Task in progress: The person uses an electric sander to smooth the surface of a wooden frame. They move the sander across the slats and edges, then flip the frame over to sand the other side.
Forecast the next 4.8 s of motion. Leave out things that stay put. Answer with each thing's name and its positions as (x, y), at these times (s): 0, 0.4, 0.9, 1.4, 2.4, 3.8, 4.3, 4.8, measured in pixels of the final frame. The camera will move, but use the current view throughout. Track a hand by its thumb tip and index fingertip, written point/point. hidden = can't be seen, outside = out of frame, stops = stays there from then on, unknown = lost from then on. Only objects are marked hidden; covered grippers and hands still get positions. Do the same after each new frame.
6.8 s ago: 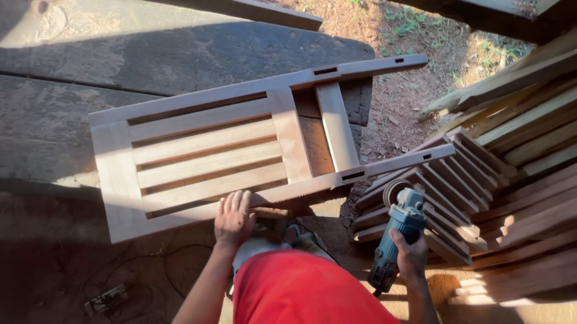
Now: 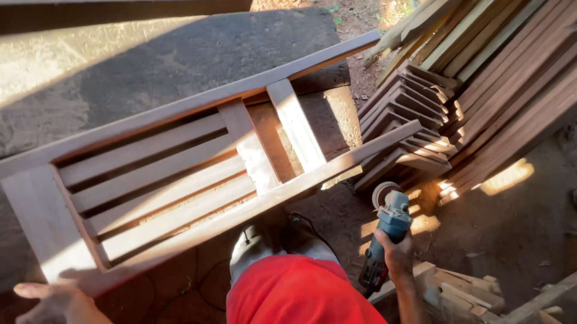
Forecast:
slatted wooden chair-back frame: (198, 173) (207, 173) (210, 171) (214, 171) (220, 169) (227, 172) (230, 171) (231, 169)
blue electric disc sander: (387, 234) (366, 202) (358, 192) (341, 197) (360, 190) (334, 207) (358, 194) (371, 191)
left hand: (43, 308)/(32, 307) (213, 200)/(186, 198) (239, 187)/(204, 191) (242, 189)/(207, 193) (244, 191)/(210, 196) (253, 188)/(213, 188) stops
right hand: (378, 229)/(387, 216) (356, 204)/(365, 185) (348, 195)/(356, 176) (333, 204)/(338, 184) (350, 199)/(357, 175) (329, 223)/(334, 193) (351, 205)/(356, 185) (365, 198)/(371, 187)

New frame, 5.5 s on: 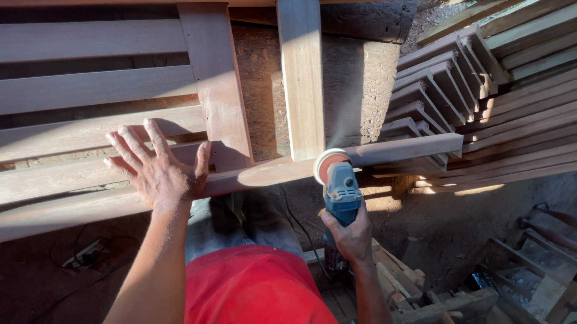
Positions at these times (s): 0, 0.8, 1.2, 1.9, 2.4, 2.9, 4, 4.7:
slatted wooden chair-back frame: (176, 101) (174, 102) (177, 102) (189, 95) (187, 96) (185, 95) (158, 94) (135, 110)
blue electric disc sander: (341, 203) (323, 203) (329, 202) (340, 201) (320, 202) (377, 198) (314, 204) (365, 144)
left hand: (208, 146)/(143, 120) (209, 146)/(145, 119) (210, 145)/(147, 118) (215, 143)/(153, 113) (214, 145)/(154, 114) (213, 142)/(153, 114) (206, 135)/(151, 107) (164, 37)/(107, 17)
right hand: (327, 214)/(343, 193) (307, 217)/(331, 184) (315, 213)/(333, 189) (323, 213)/(342, 189) (309, 217)/(333, 187) (364, 204)/(377, 190) (302, 224)/(325, 179) (349, 147)/(366, 127)

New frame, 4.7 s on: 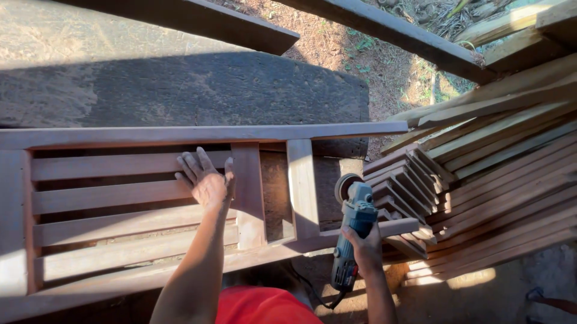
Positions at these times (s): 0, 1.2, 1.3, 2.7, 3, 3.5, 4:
slatted wooden chair-back frame: (203, 202) (209, 193) stops
blue electric disc sander: (355, 225) (334, 161) (332, 161) (318, 161) (340, 161) (320, 155) (303, 158)
right hand: (346, 227)/(355, 214) (323, 161)/(331, 153) (319, 162)/(328, 153) (305, 165)/(318, 151) (325, 162)/(336, 157) (309, 158)/(320, 146) (291, 164)/(307, 144)

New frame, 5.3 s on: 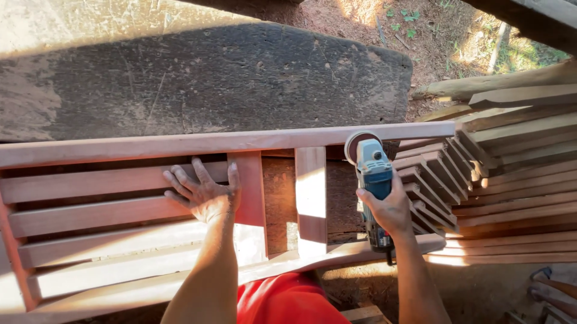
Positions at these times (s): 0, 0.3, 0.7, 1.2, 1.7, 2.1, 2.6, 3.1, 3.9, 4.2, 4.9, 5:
blue electric disc sander: (375, 184) (420, 179) (467, 239) (390, 204) (370, 182) (343, 174) (296, 176) (349, 173) (332, 173) (309, 177) (340, 178) (334, 178)
right hand: (360, 192)/(378, 167) (402, 188)/(429, 162) (451, 255)/(485, 229) (379, 209)/(392, 193) (359, 182)/(369, 173) (330, 178)/(341, 160) (285, 186)/(306, 154) (334, 173)/(348, 156) (318, 177)/(336, 154) (298, 185)/(316, 157) (327, 177)/(341, 159) (321, 179)/(336, 161)

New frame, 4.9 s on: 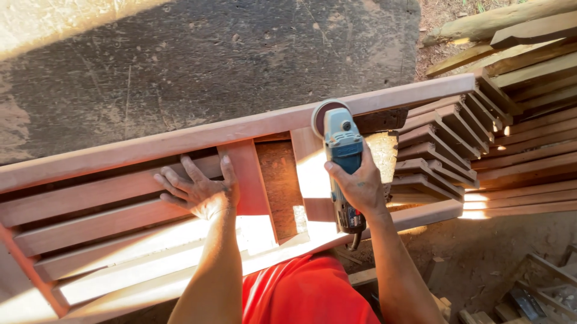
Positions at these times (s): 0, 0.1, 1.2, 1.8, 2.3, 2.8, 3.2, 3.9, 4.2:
blue electric disc sander: (343, 162) (337, 162) (349, 163) (345, 165) (368, 163) (328, 164) (325, 163) (381, 157) (337, 160)
right hand: (328, 163)/(343, 139) (321, 166)/(338, 141) (332, 168)/(348, 144) (329, 170)/(346, 143) (351, 167)/(364, 150) (315, 173)/(333, 142) (310, 172)/(330, 139) (370, 154)/(381, 145) (321, 163)/(335, 144)

